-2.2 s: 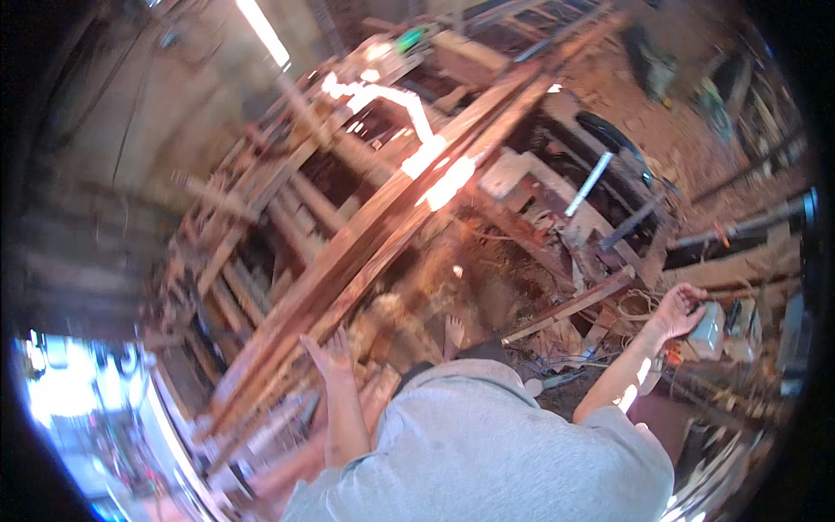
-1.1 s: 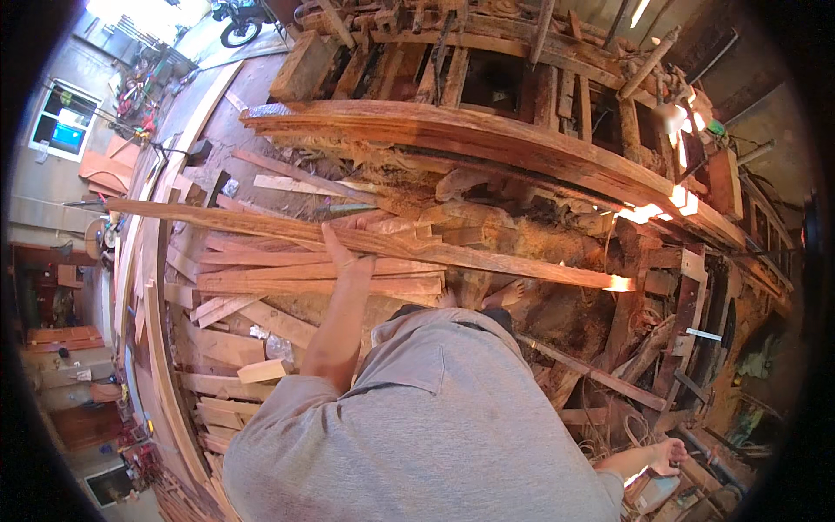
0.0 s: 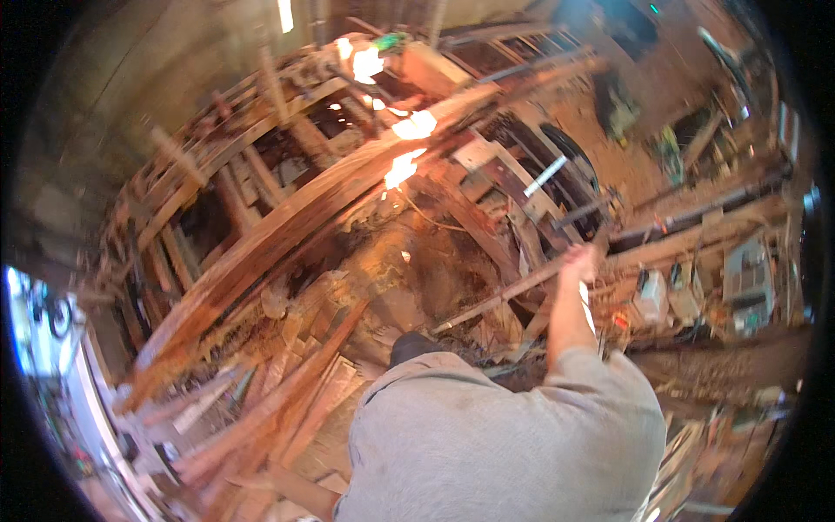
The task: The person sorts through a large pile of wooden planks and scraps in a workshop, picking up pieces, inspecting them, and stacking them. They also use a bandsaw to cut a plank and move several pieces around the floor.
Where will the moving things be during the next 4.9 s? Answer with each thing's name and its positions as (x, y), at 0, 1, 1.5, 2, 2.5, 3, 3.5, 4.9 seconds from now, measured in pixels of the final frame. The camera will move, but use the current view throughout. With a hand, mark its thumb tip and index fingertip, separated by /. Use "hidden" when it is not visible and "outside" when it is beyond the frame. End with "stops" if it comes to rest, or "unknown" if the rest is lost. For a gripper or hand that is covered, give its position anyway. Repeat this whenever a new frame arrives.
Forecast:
long rough-edged wooden strip: (284, 398) (246, 303) (216, 341) (154, 369) (176, 440) outside outside hidden
left hand: (225, 469)/(225, 455) (243, 291)/(233, 314) (262, 308)/(254, 309) (266, 298)/(253, 315) (261, 345)/(248, 343) outside outside outside
right hand: (591, 245)/(581, 246) (609, 324)/(613, 329) (656, 207)/(646, 203) (653, 225)/(656, 212) (460, 215)/(455, 217) (322, 436)/(289, 437) (320, 508)/(304, 508) outside

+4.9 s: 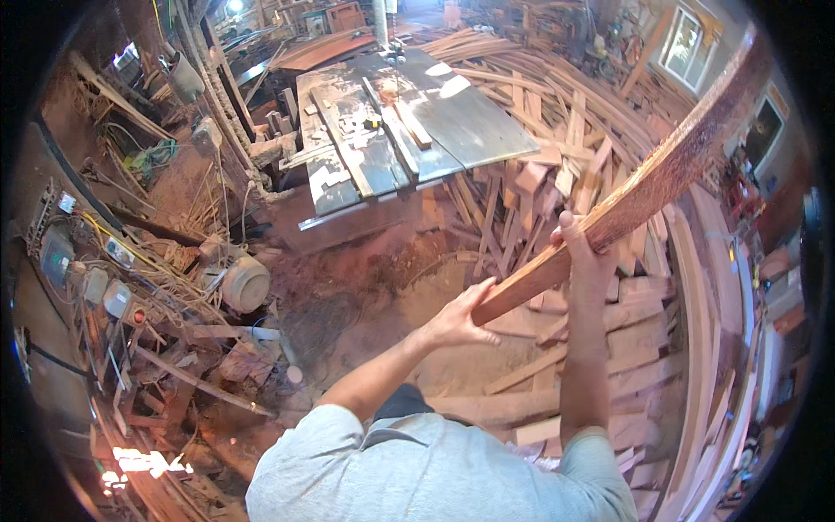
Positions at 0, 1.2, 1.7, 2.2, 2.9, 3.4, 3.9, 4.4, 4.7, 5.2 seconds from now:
long rough-edged wooden strip: (639, 196) (380, 145) (328, 167) (328, 167) (388, 146) (379, 129) (375, 118) (448, 85) (465, 86) (477, 84)
reddish wooden offcut: hidden hidden hidden hidden hidden hidden hidden (325, 137) (344, 148) (377, 150)
left hand: (496, 340)/(489, 277) (304, 189)/(300, 184) (219, 144)/(209, 146) (187, 133)/(176, 142) (356, 152)/(339, 155) (340, 150)/(322, 146) (337, 142)/(321, 132) (331, 149)/(309, 145) (349, 166)/(327, 165) (376, 188)/(365, 189)
right hand: (566, 219)/(573, 224) (378, 149)/(378, 156) (487, 155)/(490, 164) (492, 142)/(495, 146) (448, 121)/(448, 112) (429, 115)/(431, 106) (424, 113)/(427, 105) (433, 106)/(434, 96) (455, 104)/(455, 96) (434, 126)/(426, 127)

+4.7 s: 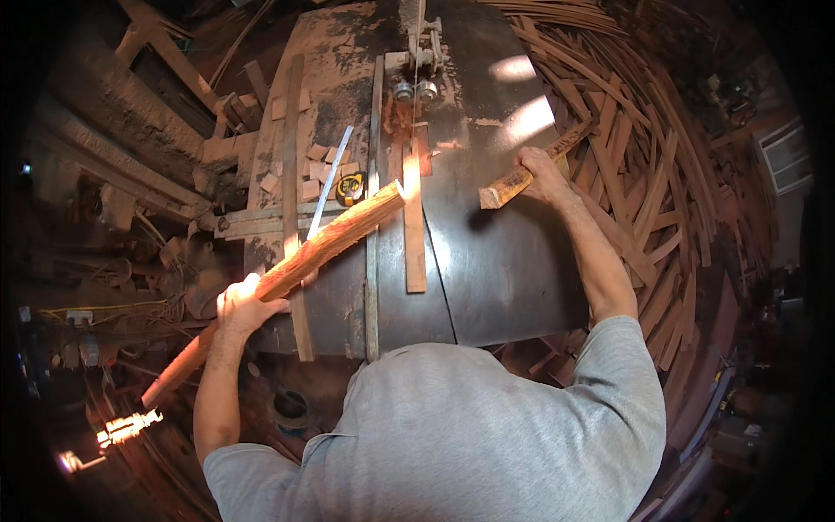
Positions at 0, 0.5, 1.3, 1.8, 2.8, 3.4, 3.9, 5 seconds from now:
long rough-edged wooden strip: (541, 164) (558, 225) (558, 225) (558, 225) (490, 267) (464, 279) (448, 273) (408, 163)
reddish wooden offcut: (280, 278) (319, 310) (478, 267) (576, 211) (639, 171) stops
left hand: (286, 306)/(260, 288) (313, 375)/(304, 352) (440, 334)/(439, 251) (361, 328)/(352, 297) (305, 309)/(307, 278) (293, 315)/(288, 281) (269, 283)/(265, 265) (302, 172)/(303, 158)
right hand: (511, 185)/(518, 169) (431, 303)/(427, 263) (410, 339)/(398, 319) (637, 207)/(632, 225) (523, 267)/(525, 270) (525, 268)/(522, 255) (505, 287)/(502, 280) (480, 183)/(498, 167)

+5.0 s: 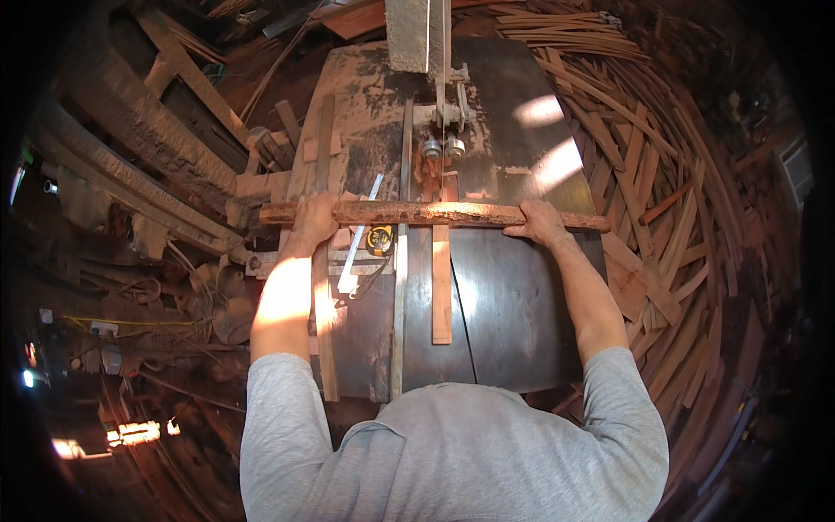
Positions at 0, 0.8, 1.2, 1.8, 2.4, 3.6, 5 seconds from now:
long rough-edged wooden strip: (437, 214) (547, 212) (502, 220) (193, 351) hidden hidden hidden
short bark-edged wooden offcut: hidden (322, 198) (276, 295) (229, 381) hidden hidden hidden
left hand: (333, 217)/(335, 204) (311, 212)/(305, 197) (305, 343)/(293, 325) (248, 382)/(239, 372) (149, 217)/(142, 217) (329, 465)/(330, 466) (414, 497)/(415, 497)
right hand: (508, 232)/(526, 216) (529, 230)/(547, 212) (489, 300)/(507, 259) (207, 372)/(211, 342) (356, 371)/(369, 356) (299, 411)/(292, 394) (314, 418)/(318, 410)

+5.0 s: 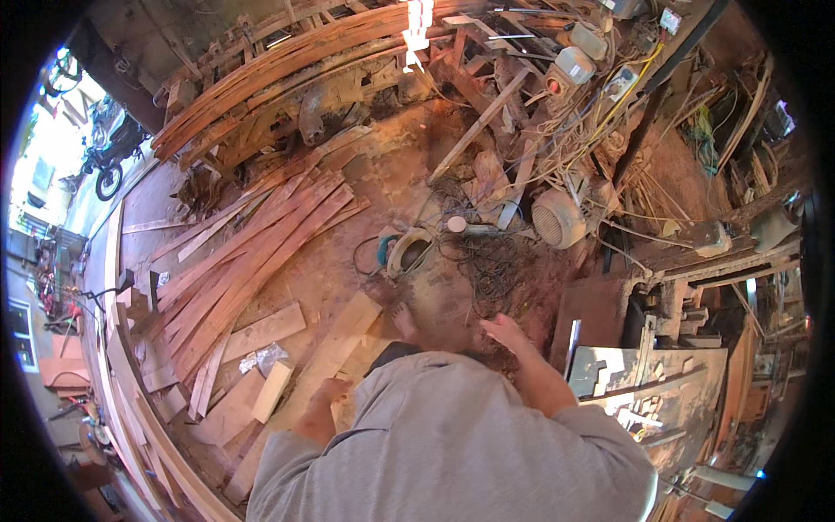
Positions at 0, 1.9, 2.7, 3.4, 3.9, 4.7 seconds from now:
left hand: (352, 386)/(349, 385) (287, 149)/(282, 155) (361, 265)/(371, 268) (282, 313)/(289, 317) (323, 312)/(329, 310) (297, 346)/(303, 346)
right hand: (487, 324)/(490, 324) (605, 55)/(589, 49) (311, 121)/(320, 119) (251, 164)/(257, 159) (240, 222)/(242, 220) (322, 158)/(331, 150)

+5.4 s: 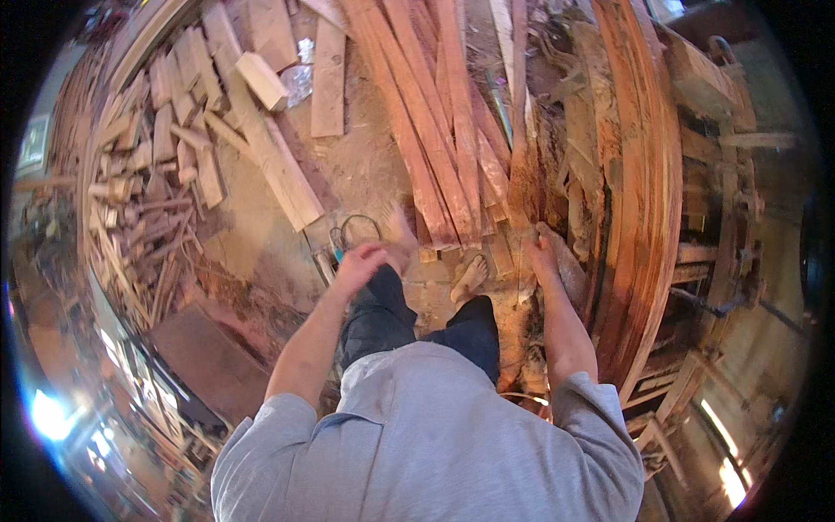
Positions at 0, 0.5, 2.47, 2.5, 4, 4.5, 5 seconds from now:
pair of long reddish planks: (407, 117) (407, 117) (404, 126) (404, 125) (392, 146) (350, 145) (354, 154)
long reddish plank: hidden (423, 112) (423, 112) (423, 112) (423, 112) (402, 128) (406, 131)
left hand: (378, 251)/(378, 246) (410, 268)/(408, 271) (438, 230)/(436, 231) (439, 231)/(437, 232) (430, 258)/(428, 259) (410, 228)/(400, 226) (441, 227)/(437, 231)
right hand: (521, 243)/(530, 244) (479, 264)/(491, 263) (446, 222)/(457, 209) (446, 222)/(458, 209) (406, 186)/(416, 180) (422, 197)/(434, 187) (429, 213)/(449, 206)

